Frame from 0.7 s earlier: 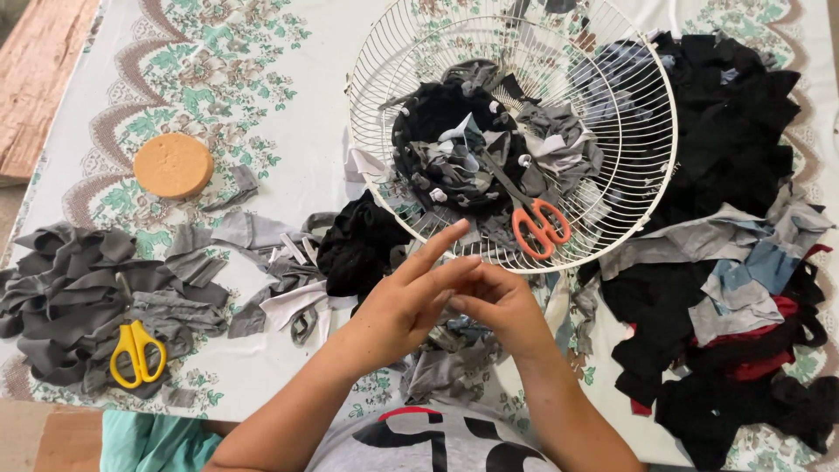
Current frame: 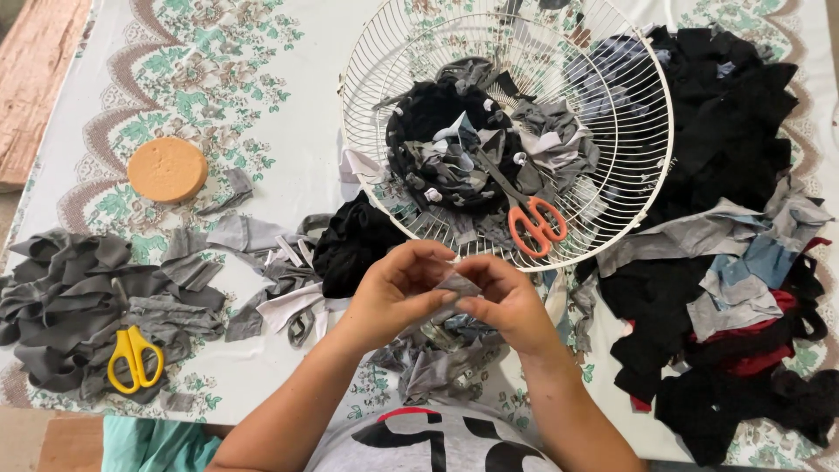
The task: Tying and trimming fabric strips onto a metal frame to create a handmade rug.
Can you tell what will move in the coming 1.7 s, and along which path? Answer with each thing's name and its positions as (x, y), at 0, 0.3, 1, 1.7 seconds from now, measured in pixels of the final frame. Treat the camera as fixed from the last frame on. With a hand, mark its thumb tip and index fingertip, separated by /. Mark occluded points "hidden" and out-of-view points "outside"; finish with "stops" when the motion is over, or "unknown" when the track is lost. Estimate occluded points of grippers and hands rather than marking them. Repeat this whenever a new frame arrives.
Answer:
left hand: (456, 300)/(451, 254) (450, 295)/(452, 277) (449, 272)/(458, 269) (462, 277)/(458, 252)
right hand: (451, 311)/(456, 276) (456, 302)/(464, 288) (465, 283)/(477, 276) (469, 284)/(458, 264)

